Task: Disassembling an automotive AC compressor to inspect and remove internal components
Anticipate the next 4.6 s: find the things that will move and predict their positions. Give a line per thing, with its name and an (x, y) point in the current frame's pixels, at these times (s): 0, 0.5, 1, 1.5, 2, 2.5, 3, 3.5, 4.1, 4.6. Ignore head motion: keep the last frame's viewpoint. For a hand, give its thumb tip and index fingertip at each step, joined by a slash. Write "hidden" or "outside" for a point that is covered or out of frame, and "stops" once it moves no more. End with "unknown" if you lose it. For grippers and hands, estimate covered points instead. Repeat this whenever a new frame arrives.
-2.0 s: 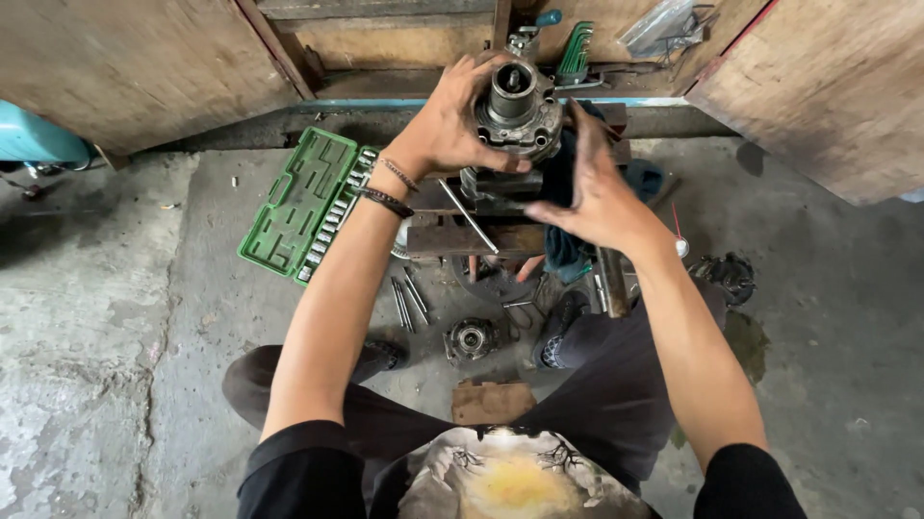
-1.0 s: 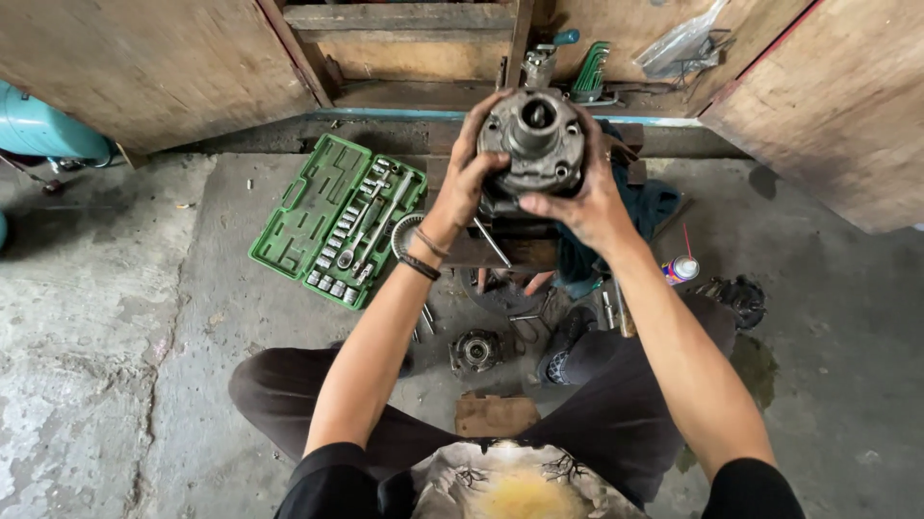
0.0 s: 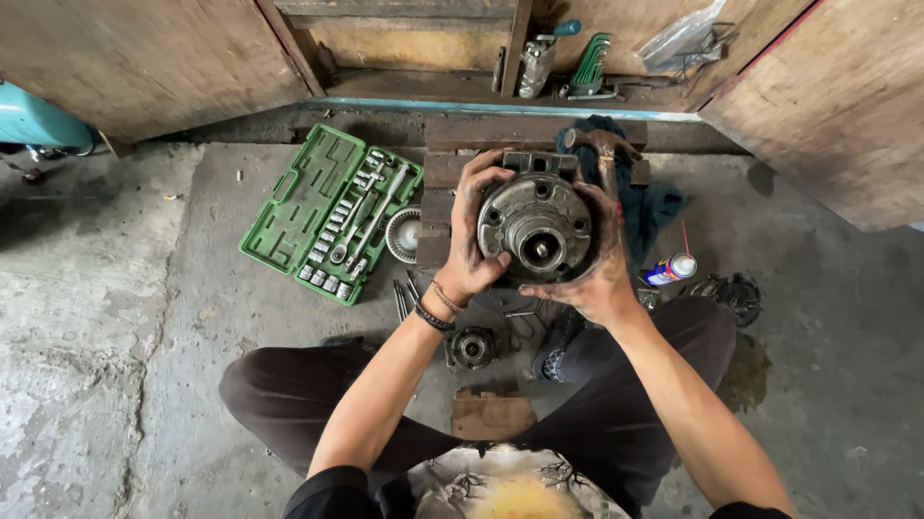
AC compressor body with shaft: (537, 195) (534, 205) (531, 205) (533, 208) (542, 211) (545, 213) (550, 205) (549, 218) (537, 212) (520, 212)
compressor front housing cover: (536, 231) (536, 243) (530, 255) (533, 260) (541, 255) (543, 251) (551, 233) (549, 186) (546, 158) (533, 172)
left hand: (512, 268)/(513, 177) (514, 283)/(511, 194) (506, 295)/(506, 204) (507, 298)/(508, 210) (517, 292)/(510, 205) (518, 286)/(504, 207) (527, 263)/(507, 188) (522, 208)/(497, 160) (517, 177)/(498, 136) (447, 217)/(419, 172)
right hand: (518, 294)/(576, 189) (520, 309)/(573, 203) (522, 311)/(569, 214) (524, 316)/(574, 218) (524, 317)/(581, 211) (526, 319)/(584, 210) (529, 310)/(585, 191) (514, 265)/(573, 155) (540, 227)/(577, 132) (734, 316)/(762, 281)

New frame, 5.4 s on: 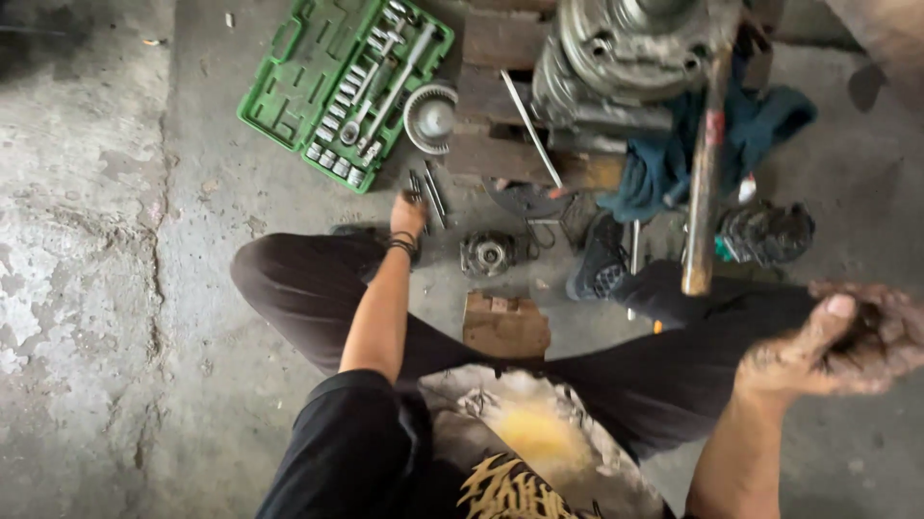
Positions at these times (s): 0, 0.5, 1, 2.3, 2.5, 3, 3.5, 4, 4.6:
long steel bolt: hidden hidden (437, 195) (680, 205) (737, 237) outside outside outside outside
left hand: (422, 201)/(416, 199) (440, 218)/(429, 220) (439, 226)/(422, 215) (677, 267)/(705, 243) (741, 267)/(759, 275) (686, 213)/(710, 172) (677, 107)/outside stops

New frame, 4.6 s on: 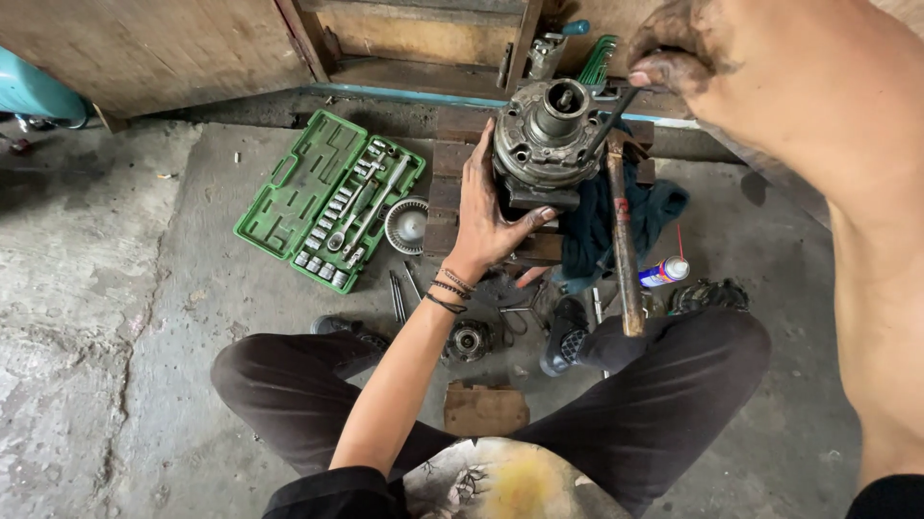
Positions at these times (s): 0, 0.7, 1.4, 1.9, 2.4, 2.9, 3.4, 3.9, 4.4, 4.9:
compressor front housing cover: (553, 130) (553, 130) (553, 130) (553, 130) (553, 130) (553, 130) (542, 142) (528, 130) (522, 129) (538, 119)
long steel bolt: (611, 121) (609, 120) hidden hidden hidden hidden (428, 324) stops
left hand: (555, 212)/(494, 128) (555, 211)/(496, 126) (427, 235)/(391, 194) (428, 229)/(401, 193) (456, 205)/(436, 164) (574, 191)/(536, 72) (564, 133)/(555, 91) (547, 113)/(535, 83) (540, 98)/(520, 81) (556, 88)/(540, 72)
right hand: (688, 70)/(654, 58) (660, 58)/(643, 40) (475, 355)/(473, 344) (425, 332)/(435, 320) (444, 345)/(446, 333) (437, 328)/(440, 322) (485, 209)/(590, 149) (483, 192)/(561, 138) (470, 187)/(544, 133) (489, 189)/(553, 133)

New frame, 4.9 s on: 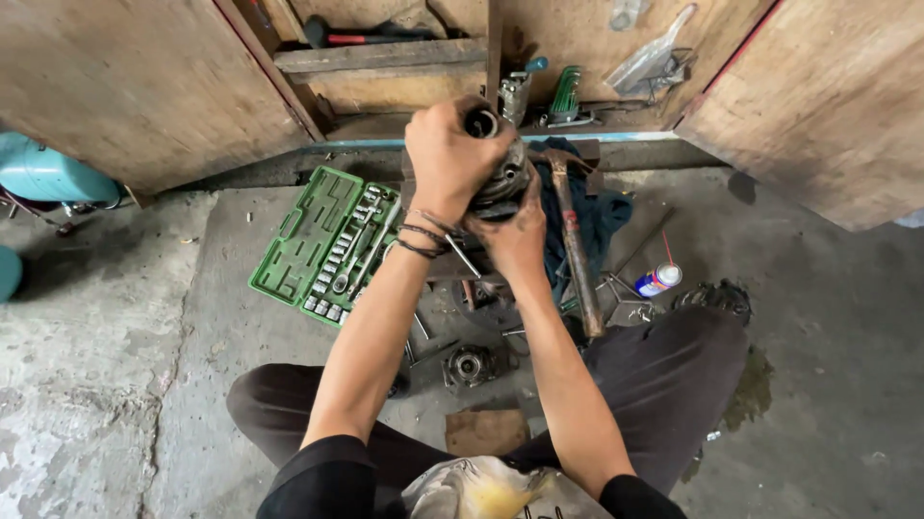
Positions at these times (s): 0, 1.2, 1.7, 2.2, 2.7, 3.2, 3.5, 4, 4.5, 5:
AC compressor body with shaft: (498, 199) (488, 182) (463, 216) stops
compressor front housing cover: (494, 151) (493, 109) (484, 150) (492, 149) (493, 150) (520, 86) (593, 117) (542, 289) (526, 289) (496, 319)
left hand: (503, 123)/(487, 112) (504, 105)/(486, 77) (437, 145)/(440, 148) (439, 124)/(445, 140) (456, 154)/(441, 150) (459, 83)/(468, 66) (487, 156)/(495, 117) (512, 288)/(515, 244) (502, 326)/(494, 238) (519, 369)/(484, 273)
right hand: (464, 218)/(515, 162) (464, 209)/(504, 155) (498, 184)/(529, 155) (510, 135)/(521, 152) (517, 139)/(530, 154) (565, 65)/(572, 56) (656, 129)/(658, 97) (564, 309)/(586, 278) (548, 321)/(555, 291) (541, 355)/(527, 343)

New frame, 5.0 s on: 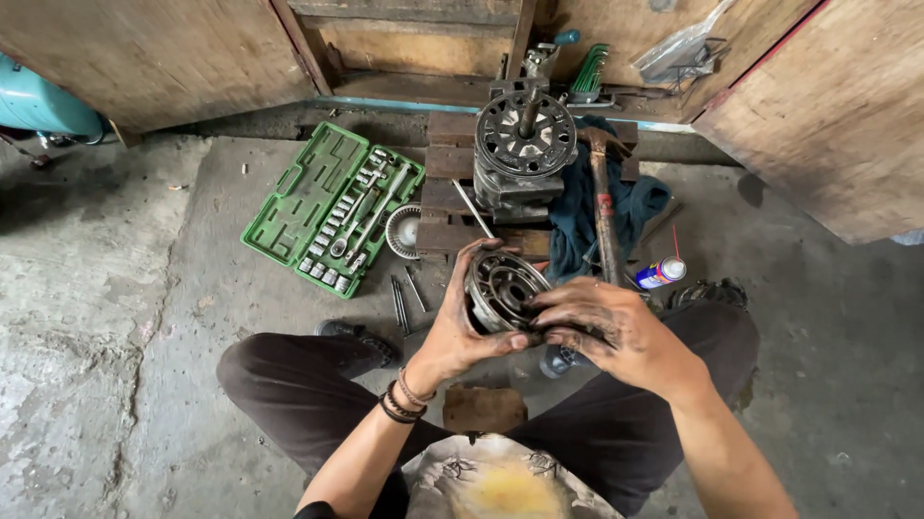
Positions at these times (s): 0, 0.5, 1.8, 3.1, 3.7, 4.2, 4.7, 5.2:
compressor front housing cover: (507, 294) (497, 305) (469, 305) (457, 321) (450, 330) (449, 339) (454, 341) (465, 343)
left hand: (528, 347)/(498, 246) (510, 357)/(488, 260) (480, 346)/(456, 264) (465, 358)/(442, 284) (461, 367)/(434, 293) (459, 372)/(439, 294) (462, 374)/(440, 297) (473, 379)/(452, 304)
right hand: (551, 335)/(539, 321) (570, 298)/(564, 289) (596, 136)/(596, 132) (581, 128)/(560, 134) (522, 179)/(520, 162) (574, 185)/(560, 164) (592, 142)/(581, 128) (560, 155)/(589, 153)

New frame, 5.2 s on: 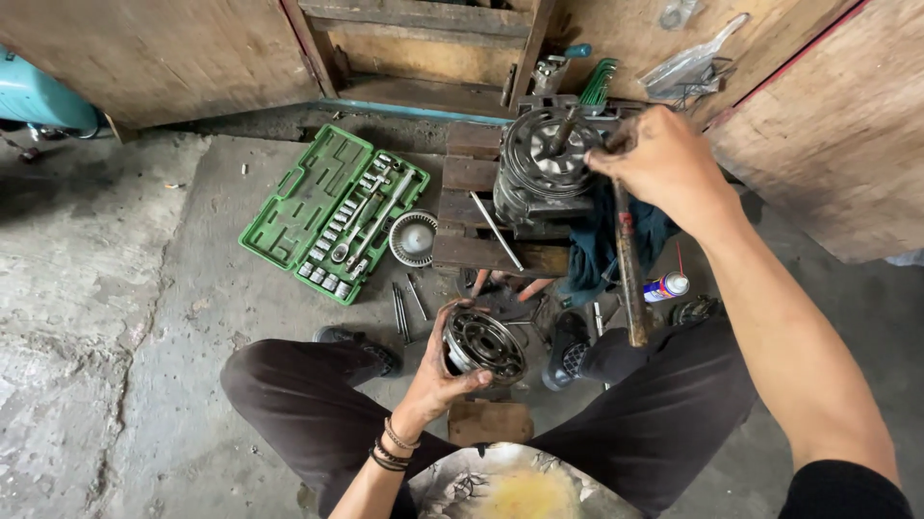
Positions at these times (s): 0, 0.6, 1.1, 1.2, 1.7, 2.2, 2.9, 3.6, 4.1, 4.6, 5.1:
compressor front housing cover: (484, 346) (485, 351) (482, 346) (481, 342) (476, 322) stops
left hand: (493, 382)/(470, 307) (494, 383)/(472, 306) (490, 377)/(470, 303) (487, 373)/(469, 299) (481, 357)/(464, 281) (487, 360)/(475, 283) stops
right hand: (585, 163)/(611, 163) (587, 123)/(587, 119) (595, 131)/(592, 125) (594, 135)/(591, 127) (599, 153)/(594, 137) (602, 160)/(588, 136) (603, 175)/(598, 147) (607, 179)/(611, 153) (614, 181)/(624, 166) (606, 178)/(612, 162) (608, 179)/(615, 166)

